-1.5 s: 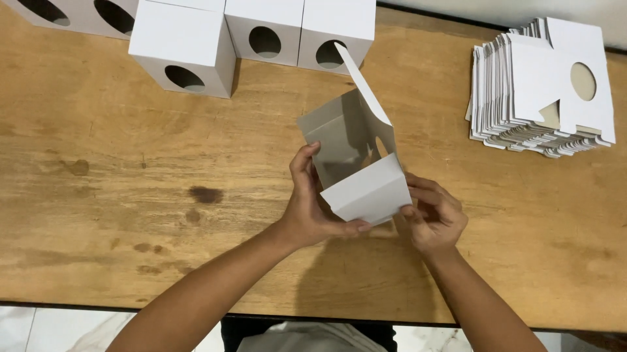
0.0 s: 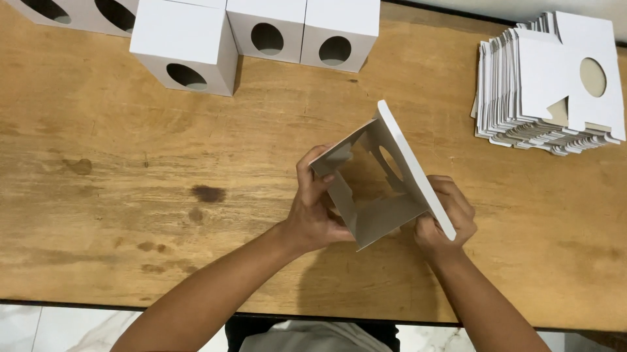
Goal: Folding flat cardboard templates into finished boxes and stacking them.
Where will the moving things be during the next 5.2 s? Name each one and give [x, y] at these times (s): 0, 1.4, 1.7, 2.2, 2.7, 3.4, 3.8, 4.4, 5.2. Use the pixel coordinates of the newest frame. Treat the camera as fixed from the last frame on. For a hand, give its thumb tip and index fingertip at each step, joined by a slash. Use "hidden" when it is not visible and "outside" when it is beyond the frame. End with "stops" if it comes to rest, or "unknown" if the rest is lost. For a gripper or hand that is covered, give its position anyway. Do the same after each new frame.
white cardboard box with round window: [374, 181] [382, 193] [385, 197] [387, 197] [388, 204] [360, 161] [380, 149] [386, 148] [392, 153]
left hand: [378, 233]/[334, 174] [379, 229]/[343, 183] [380, 229]/[346, 188] [378, 235]/[345, 186] [379, 236]/[347, 192] [367, 223]/[322, 158] [341, 181]/[343, 180] [349, 184]/[349, 184] [359, 192]/[363, 189]
right hand: [427, 194]/[418, 198] [435, 207]/[427, 212] [434, 214]/[428, 216] [437, 232]/[435, 221] [438, 234]/[435, 230] [377, 225]/[396, 195] [423, 197]/[427, 174] [419, 196]/[425, 193] [422, 191]/[427, 197]

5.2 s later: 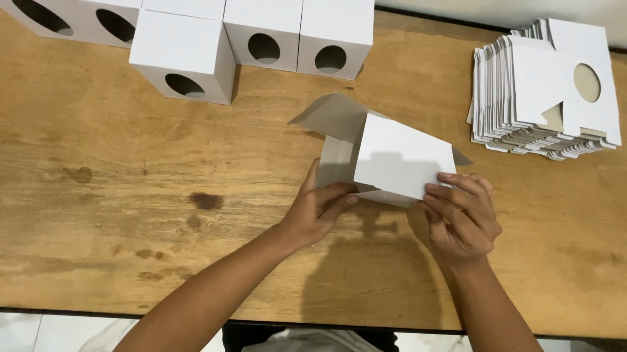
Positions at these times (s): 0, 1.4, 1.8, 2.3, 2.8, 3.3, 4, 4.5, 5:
white cardboard box with round window: [387, 158] [396, 165] [398, 164] [397, 166] [403, 169] [402, 178] [399, 169] [372, 171] [375, 164]
left hand: [355, 197]/[359, 194] [357, 204]/[364, 201] [360, 207]/[367, 202] [362, 203]/[368, 200] [364, 211]/[373, 193] [369, 216]/[369, 186] [358, 216]/[363, 204] [354, 199]/[348, 198] [349, 198]/[349, 191]
right hand: [417, 195]/[422, 201] [416, 193]/[421, 200] [411, 196]/[418, 196] [412, 193]/[414, 201] [412, 196]/[412, 206] [405, 204]/[407, 210] [416, 207]/[429, 193] [394, 222]/[411, 204] [400, 198]/[402, 197]

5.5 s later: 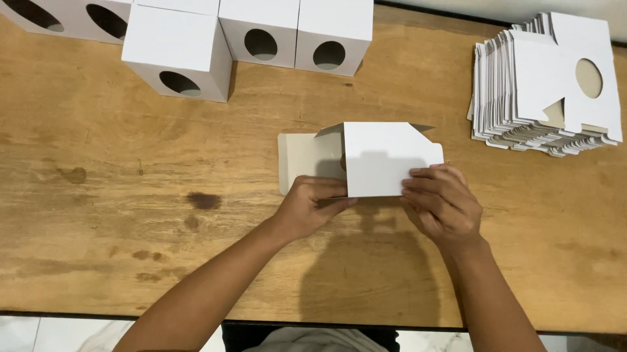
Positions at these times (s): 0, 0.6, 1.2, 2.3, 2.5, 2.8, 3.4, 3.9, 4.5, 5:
left hand: [356, 198]/[353, 206] [356, 199]/[363, 199] [355, 201]/[364, 196] [355, 206]/[367, 198] [357, 207]/[368, 200] [356, 206]/[367, 201] [360, 208]/[372, 201] [362, 212]/[375, 206] [357, 219]/[373, 209] [363, 217]/[364, 211]
right hand: [409, 192]/[401, 197] [403, 187]/[395, 196] [407, 190]/[394, 197] [399, 200]/[384, 199] [398, 204]/[382, 201] [394, 202]/[380, 201] [391, 208]/[377, 204] [387, 197]/[380, 205] [379, 209]/[372, 209] [383, 207]/[375, 211]

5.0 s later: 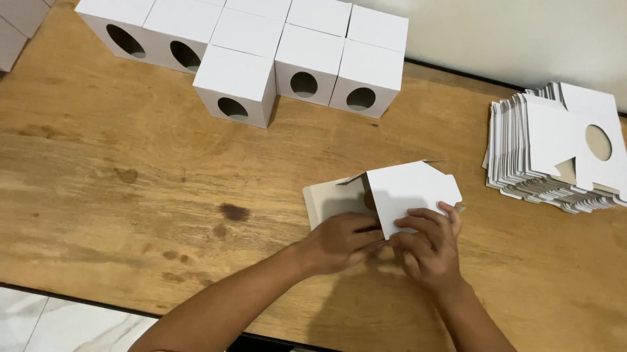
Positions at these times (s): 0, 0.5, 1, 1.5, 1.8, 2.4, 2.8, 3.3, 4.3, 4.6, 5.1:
white cardboard box with round window: [397, 198] [395, 196] [395, 194] [395, 193] [394, 194] [397, 194] [415, 195] [410, 219] [392, 220] [392, 217] [390, 214]
left hand: [383, 244]/[384, 239] [375, 239]/[392, 230] [378, 238]/[388, 228] [380, 239]/[391, 227] [379, 241]/[390, 227] [370, 234]/[383, 223] [371, 220]/[377, 197] [348, 227]/[376, 210] [366, 238]/[379, 230] [368, 230]/[388, 224] [367, 230]/[391, 225]
right hand: [403, 236]/[395, 239] [418, 218]/[415, 229] [433, 216]/[435, 222] [436, 215]/[438, 221] [436, 214]/[438, 222] [432, 219]/[442, 214] [444, 267]/[480, 238] [458, 242]/[497, 233] [450, 219]/[446, 230] [456, 222]/[444, 228] [459, 227]/[437, 232]

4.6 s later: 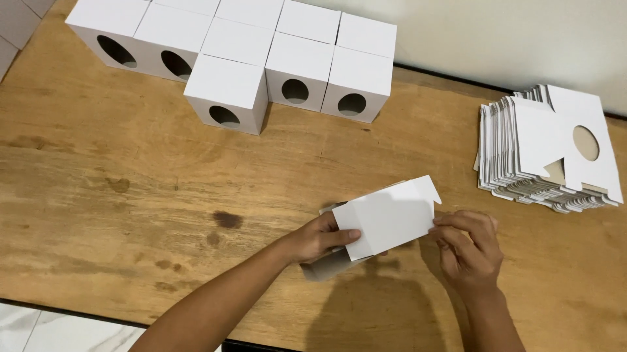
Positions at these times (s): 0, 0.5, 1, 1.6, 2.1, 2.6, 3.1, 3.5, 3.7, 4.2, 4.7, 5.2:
white cardboard box with round window: [383, 221] [382, 219] [384, 218] [384, 218] [382, 218] [381, 218] [382, 218] [383, 220] [381, 217] [382, 218] [381, 220] [378, 209]
left hand: [359, 235]/[380, 228] [358, 235]/[382, 229] [356, 233]/[375, 222] [358, 241]/[375, 225] [360, 245]/[374, 226] [355, 258]/[371, 228] [355, 260]/[372, 226] [356, 262]/[372, 222] [357, 260]/[373, 215] [363, 260]/[376, 216] [363, 260]/[376, 223] [353, 234]/[364, 203]
right hand: [446, 225]/[435, 231] [450, 230]/[427, 235] [434, 224]/[423, 239] [426, 224]/[416, 239] [417, 232]/[406, 241] [413, 235]/[403, 241] [409, 233]/[401, 245] [411, 247]/[399, 248] [410, 248]/[393, 245] [394, 244]/[390, 248] [393, 243]/[389, 251] [390, 239]/[384, 240]

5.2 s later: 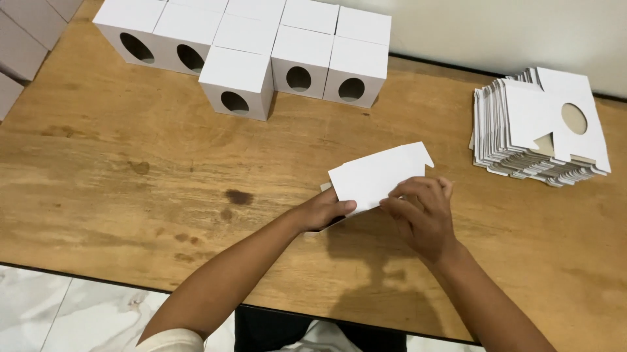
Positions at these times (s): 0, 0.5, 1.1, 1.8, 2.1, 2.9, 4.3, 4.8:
white cardboard box with round window: [377, 179] [389, 143] [355, 130] [350, 120] [333, 162] [328, 161] [330, 168] [329, 174]
left hand: [355, 206]/[365, 179] [364, 138]/[388, 134] [364, 95]/[407, 128] [324, 131]/[349, 142] [293, 161]/[315, 165] [289, 189]/[307, 187] [293, 210]/[306, 203] [294, 214]/[306, 205]
right hand: [388, 200]/[384, 203] [397, 163]/[396, 164] [402, 127]/[409, 100] [393, 162]/[399, 135] [371, 179]/[368, 166] [384, 158]/[380, 163] [361, 161]/[358, 170] [350, 181]/[350, 182]

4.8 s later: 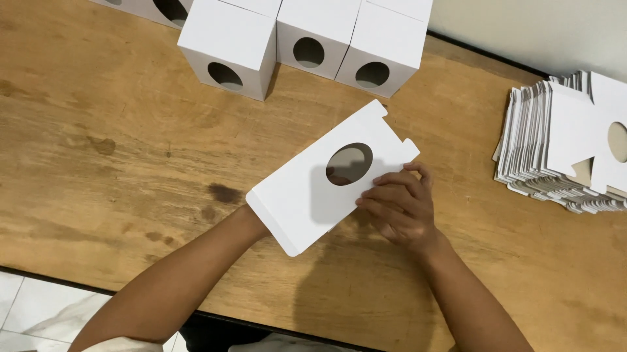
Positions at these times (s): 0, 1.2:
white cardboard box with round window: [331, 177] [321, 191]
left hand: [286, 211]/[299, 201] [332, 206]/[346, 193]
right hand: [359, 203]/[359, 204] [389, 189]/[405, 149]

